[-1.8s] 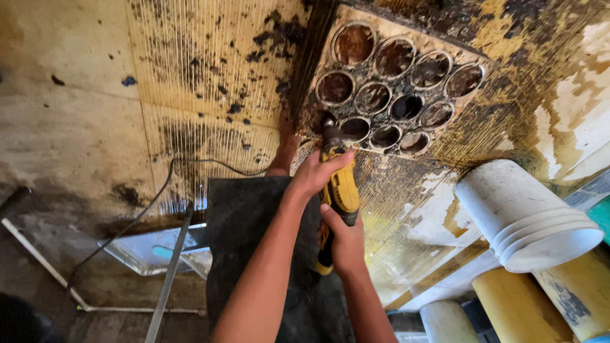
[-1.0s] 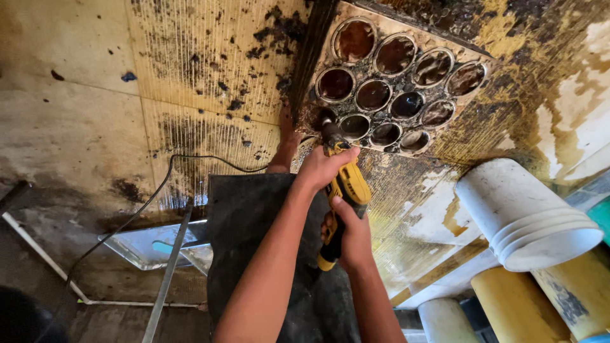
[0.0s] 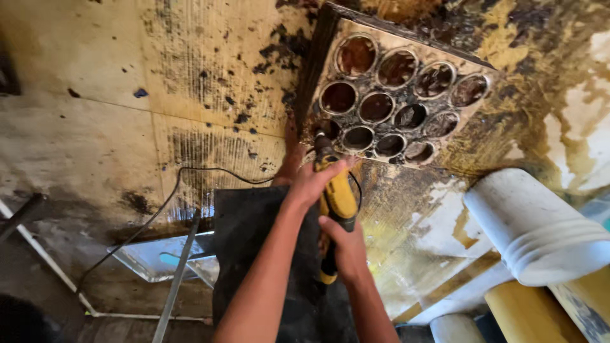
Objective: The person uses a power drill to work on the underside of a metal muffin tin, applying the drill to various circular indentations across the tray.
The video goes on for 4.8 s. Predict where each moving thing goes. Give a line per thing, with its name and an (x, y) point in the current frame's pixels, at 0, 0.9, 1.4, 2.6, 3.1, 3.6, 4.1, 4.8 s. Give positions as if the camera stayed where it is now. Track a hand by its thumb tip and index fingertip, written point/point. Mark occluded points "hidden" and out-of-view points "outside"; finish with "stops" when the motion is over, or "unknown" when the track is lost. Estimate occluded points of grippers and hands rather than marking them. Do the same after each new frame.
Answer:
yellow and black corded power drill: (338, 195) (322, 194) (305, 193) (306, 195) (303, 192) (306, 193) stops
left hand: (343, 162)/(342, 162) (332, 149)/(333, 157) (318, 146)/(314, 154) (314, 148)/(310, 154) (311, 148)/(309, 158) (318, 152)/(313, 161) stops
right hand: (323, 220)/(325, 215) (298, 240)/(349, 187) (295, 241)/(336, 193) (301, 236)/(338, 190) (297, 238)/(333, 193) (295, 238)/(334, 195) (301, 238)/(337, 194) (307, 237)/(341, 192)

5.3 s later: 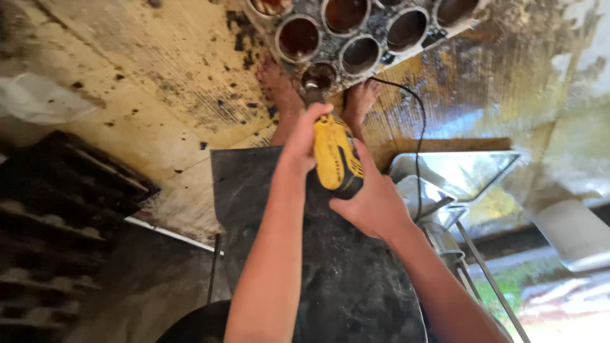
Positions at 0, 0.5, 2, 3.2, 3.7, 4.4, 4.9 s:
yellow and black corded power drill: (335, 155) (340, 155) (344, 158) (327, 155) (320, 154) (325, 155) (328, 153)
left hand: (328, 106)/(336, 118) (334, 108)/(340, 119) (331, 105)/(338, 115) (321, 103)/(335, 115) (316, 104)/(331, 121) (322, 102)/(332, 113) (326, 102)/(336, 116)
right hand: (333, 204)/(362, 138) (336, 203)/(366, 143) (338, 202)/(365, 138) (322, 202)/(354, 132) (317, 202)/(351, 137) (318, 201)/(355, 133) (321, 197)/(359, 137)

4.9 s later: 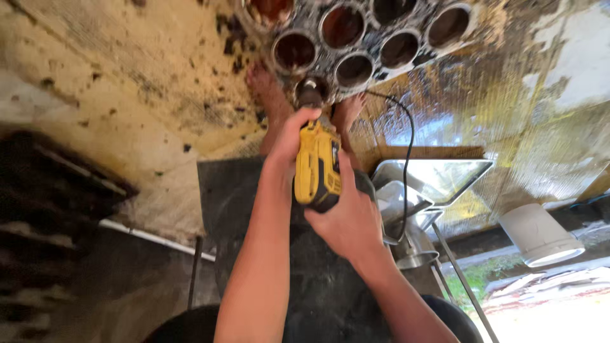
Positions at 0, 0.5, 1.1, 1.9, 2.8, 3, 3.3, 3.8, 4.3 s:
yellow and black corded power drill: (316, 166) (322, 168) (335, 170) (343, 168) (337, 165) (341, 171) (342, 168) stops
left hand: (314, 114)/(324, 128) (321, 113)/(329, 126) (331, 118)/(337, 126) (347, 133)/(348, 138) (341, 130)/(341, 131) (340, 139)/(340, 142) (338, 133)/(336, 133) stops
right hand: (309, 211)/(346, 152) (308, 210)/(351, 148) (327, 215)/(361, 157) (328, 206)/(346, 163) (319, 200)/(342, 165) (324, 202)/(336, 186) (327, 200)/(337, 185) (327, 198)/(337, 179) (328, 202)/(346, 157)

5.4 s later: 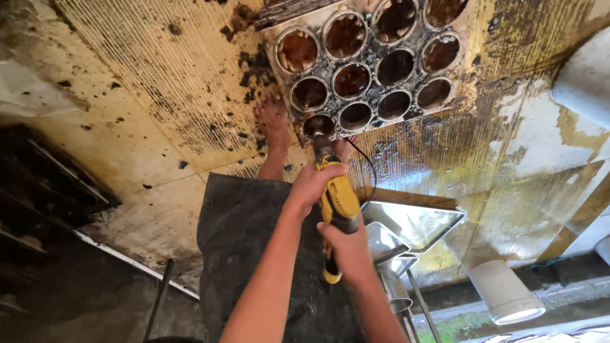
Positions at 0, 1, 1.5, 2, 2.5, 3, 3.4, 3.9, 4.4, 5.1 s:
yellow and black corded power drill: (339, 197) (338, 180) (348, 172) (341, 168) (342, 152) (342, 145) (328, 148) (342, 154) (330, 147) (377, 145)
left hand: (343, 166)/(343, 165) (345, 140)/(345, 143) (346, 134)/(345, 139) (333, 131)/(334, 134) (333, 115)/(335, 119) (330, 108)/(327, 113) (326, 109)/(332, 116) (340, 117)/(342, 126) (326, 110)/(335, 119) (370, 103)/(371, 107)
right hand: (321, 227)/(334, 210) (319, 214)/(335, 192) (331, 205)/(336, 204) (324, 207)/(333, 192) (330, 196)/(340, 169) (328, 185)/(337, 152) (312, 191)/(326, 151) (321, 188)/(330, 182) (316, 193)/(332, 139) (361, 183)/(378, 157)

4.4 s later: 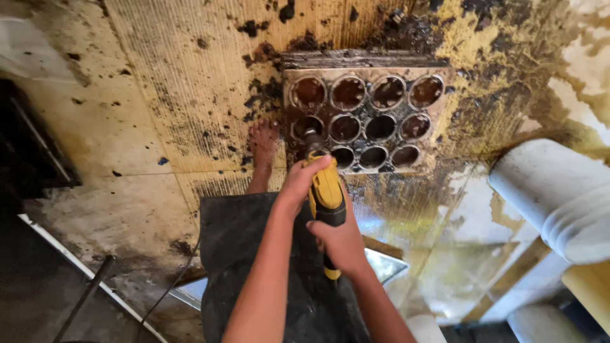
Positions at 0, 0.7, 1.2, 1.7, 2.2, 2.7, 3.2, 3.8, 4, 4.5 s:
yellow and black corded power drill: (326, 189) (364, 195) (354, 192) (363, 193) (363, 194) (361, 194) (354, 193) (346, 186) (375, 209) (392, 199)
left hand: (328, 157)/(331, 164) (366, 161)/(363, 162) (354, 163)/(351, 167) (365, 159)/(357, 163) (362, 158)/(354, 162) (357, 161)/(352, 168) (361, 157)/(360, 163) (343, 156)/(341, 163) (371, 173)/(367, 173) (398, 164)/(380, 167)
right hand: (311, 227)/(330, 182) (347, 224)/(363, 205) (341, 229)/(359, 189) (349, 229)/(361, 212) (344, 222)/(356, 209) (347, 228)/(354, 212) (338, 227)/(359, 194) (330, 222)/(340, 198) (359, 241)/(383, 198) (377, 231)/(391, 212)

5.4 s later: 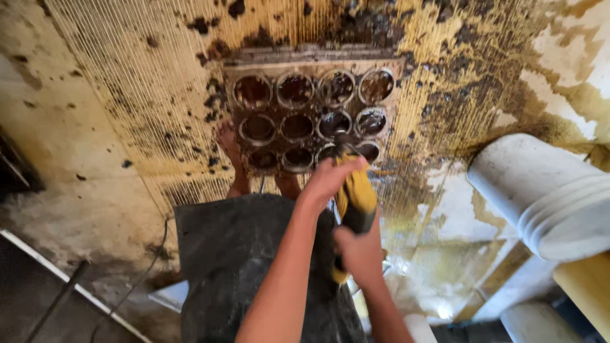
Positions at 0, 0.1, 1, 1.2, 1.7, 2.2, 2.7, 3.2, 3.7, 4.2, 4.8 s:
yellow and black corded power drill: (356, 193) (361, 184) (351, 186) (356, 182) (352, 187) (378, 206) (380, 192) (388, 190) (392, 182) (398, 182) (393, 186)
left hand: (362, 158)/(347, 163) (356, 151)/(354, 158) (348, 150)/(345, 155) (355, 148)/(346, 157) (349, 148)/(342, 152) (374, 162)/(366, 161) (380, 154)/(381, 166) (387, 154)/(385, 161) (386, 148)/(373, 158) (394, 144)/(365, 154) (389, 147)/(358, 157)
right hand: (340, 231)/(357, 204) (346, 219)/(354, 204) (340, 221)/(353, 197) (337, 218)/(341, 208) (339, 223)/(351, 194) (364, 243)/(376, 214) (367, 230)/(379, 202) (373, 225)/(385, 205) (382, 220)/(381, 212) (385, 216)/(382, 207) (383, 223)/(380, 209)

